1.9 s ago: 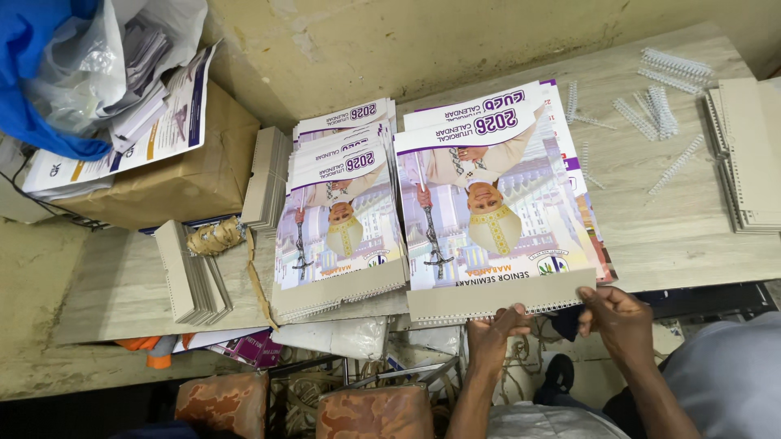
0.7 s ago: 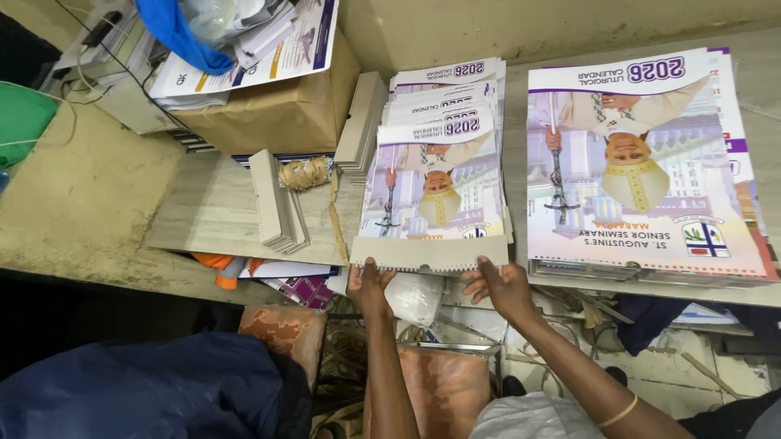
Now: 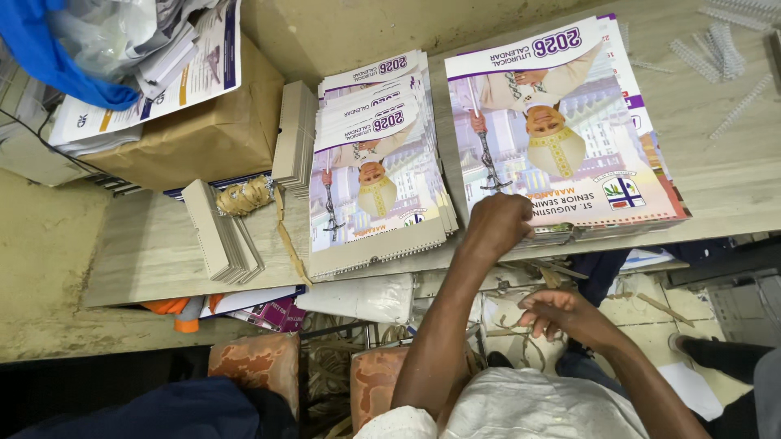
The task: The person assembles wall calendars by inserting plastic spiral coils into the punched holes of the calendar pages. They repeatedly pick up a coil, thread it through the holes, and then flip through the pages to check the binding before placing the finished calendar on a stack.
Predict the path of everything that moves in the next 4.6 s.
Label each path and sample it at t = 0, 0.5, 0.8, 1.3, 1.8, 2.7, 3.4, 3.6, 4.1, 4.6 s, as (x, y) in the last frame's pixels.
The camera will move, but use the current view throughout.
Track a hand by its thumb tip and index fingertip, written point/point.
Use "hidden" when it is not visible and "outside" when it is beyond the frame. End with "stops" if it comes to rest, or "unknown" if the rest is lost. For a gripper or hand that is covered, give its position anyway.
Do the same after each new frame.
2026 liturgical wall calendar: (555, 132) (553, 134) (548, 121) (552, 132) (605, 13) (616, 83) (580, 122) (568, 160) (566, 159) (555, 168)
punched grey cardboard strip: outside outside outside outside outside outside outside outside outside (752, 96)
left hand: (529, 234)/(532, 224) (527, 230)/(524, 231) (507, 211)/(510, 214) (528, 216)/(511, 203) (505, 53)/(502, 59) (524, 159)/(509, 150) (522, 252)/(520, 267) (504, 270)/(504, 287) (497, 270)/(498, 284) (498, 273)/(498, 275)
right hand: (526, 304)/(515, 307) (560, 288)/(548, 295) (567, 272)/(549, 267) (621, 114)/(612, 117) (733, 46)/(728, 66) (676, 132)/(677, 155) (674, 154)/(657, 149) (755, 145)/(742, 135) outside outside

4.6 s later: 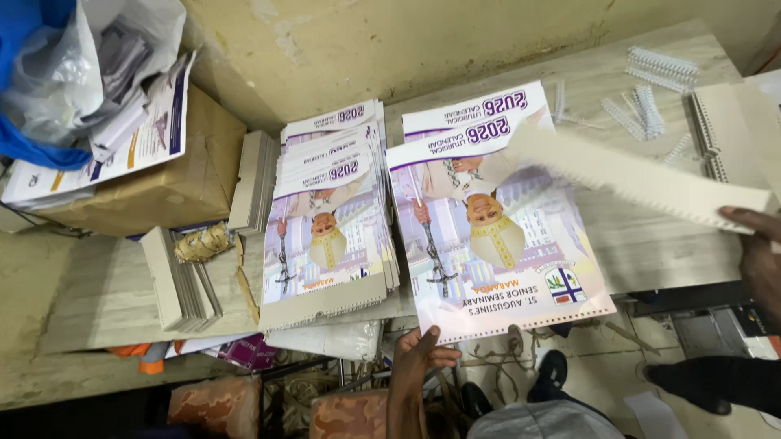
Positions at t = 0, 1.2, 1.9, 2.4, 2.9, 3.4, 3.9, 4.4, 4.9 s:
punched grey cardboard strip: (641, 180) (487, 333) (501, 310) (512, 301) (516, 301) (517, 303) (489, 316) (466, 326) (474, 318)
white spiral binding coil: (677, 149) (677, 149) (677, 149) (678, 138) (700, 216) (656, 178) (467, 340) (462, 346) (478, 325)
left hand: (436, 325)/(443, 322) (419, 331)/(427, 344) (427, 330)/(436, 331) (422, 329)/(426, 328) (422, 329)/(427, 329) (423, 332)/(430, 328) (431, 327)/(439, 330) (435, 331)/(444, 327) (441, 330)/(445, 326)
right hand: (757, 233)/(729, 210) (634, 305)/(621, 293) (663, 193)/(660, 215) (683, 154)/(681, 161) (716, 202)/(718, 209) (655, 189)/(641, 206) (460, 338)/(451, 334) (461, 341)/(457, 330) (475, 333)/(473, 331)

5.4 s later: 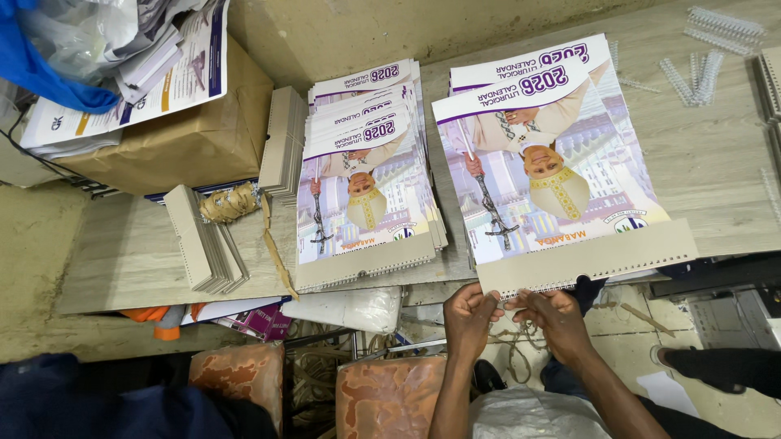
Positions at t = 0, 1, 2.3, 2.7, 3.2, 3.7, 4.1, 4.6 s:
2026 liturgical wall calendar: (549, 177) (546, 178) (541, 176) (532, 176) stops
punched grey cardboard strip: (586, 260) (584, 256) (571, 256) (542, 267) stops
white spiral binding coil: (535, 290) (533, 289) (522, 286) (489, 291) (493, 288) (496, 290) (494, 288) (492, 286)
white spiral binding coil: (772, 195) (772, 195) (772, 195) (761, 190) (600, 269) stops
left hand: (494, 292)/(496, 288) (498, 288)/(497, 289) (523, 281)/(534, 288) (492, 284)/(501, 285) (550, 269)/(559, 281) (559, 274)/(560, 282) (565, 281)/(559, 288) (567, 274)/(567, 292)
right hand: (527, 291)/(520, 298) (563, 276)/(558, 284) (611, 284)/(600, 313) (742, 204)/(769, 218) (593, 282)/(597, 298) (576, 283)/(583, 292) (576, 280)/(579, 284) (588, 275)/(582, 283)

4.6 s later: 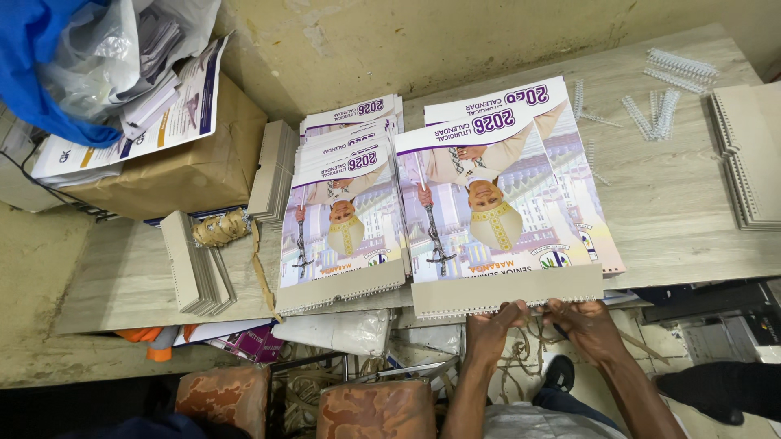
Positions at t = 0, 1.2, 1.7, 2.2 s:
2026 liturgical wall calendar: (491, 211) (482, 218) (337, 222) (343, 224)
punched grey cardboard strip: (508, 291) (493, 299) (331, 278) (341, 285)
white spiral binding coil: (458, 313) (444, 316) (297, 297) (309, 306)
white spiral binding coil: (561, 302) (541, 317) (369, 286) (375, 290)
left hand: (523, 303)/(525, 321) (429, 298)/(428, 305) (290, 283)/(294, 289) (479, 292)/(472, 267)
right hand: (553, 304)/(548, 311) (549, 308)/(535, 332) (366, 276)/(372, 292) (423, 342)/(414, 353)

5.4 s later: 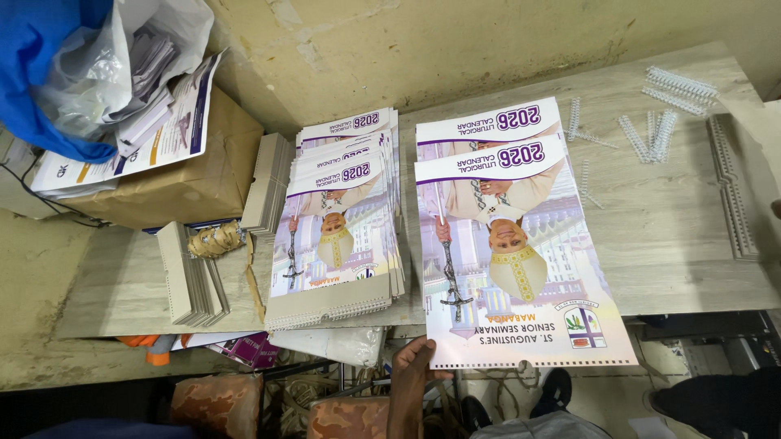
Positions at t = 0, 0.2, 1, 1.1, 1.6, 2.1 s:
punched grey cardboard strip: hidden (632, 204) (532, 345) stops
left hand: (431, 339)/(430, 332) (433, 338)/(433, 330) (427, 355)/(437, 352) stops

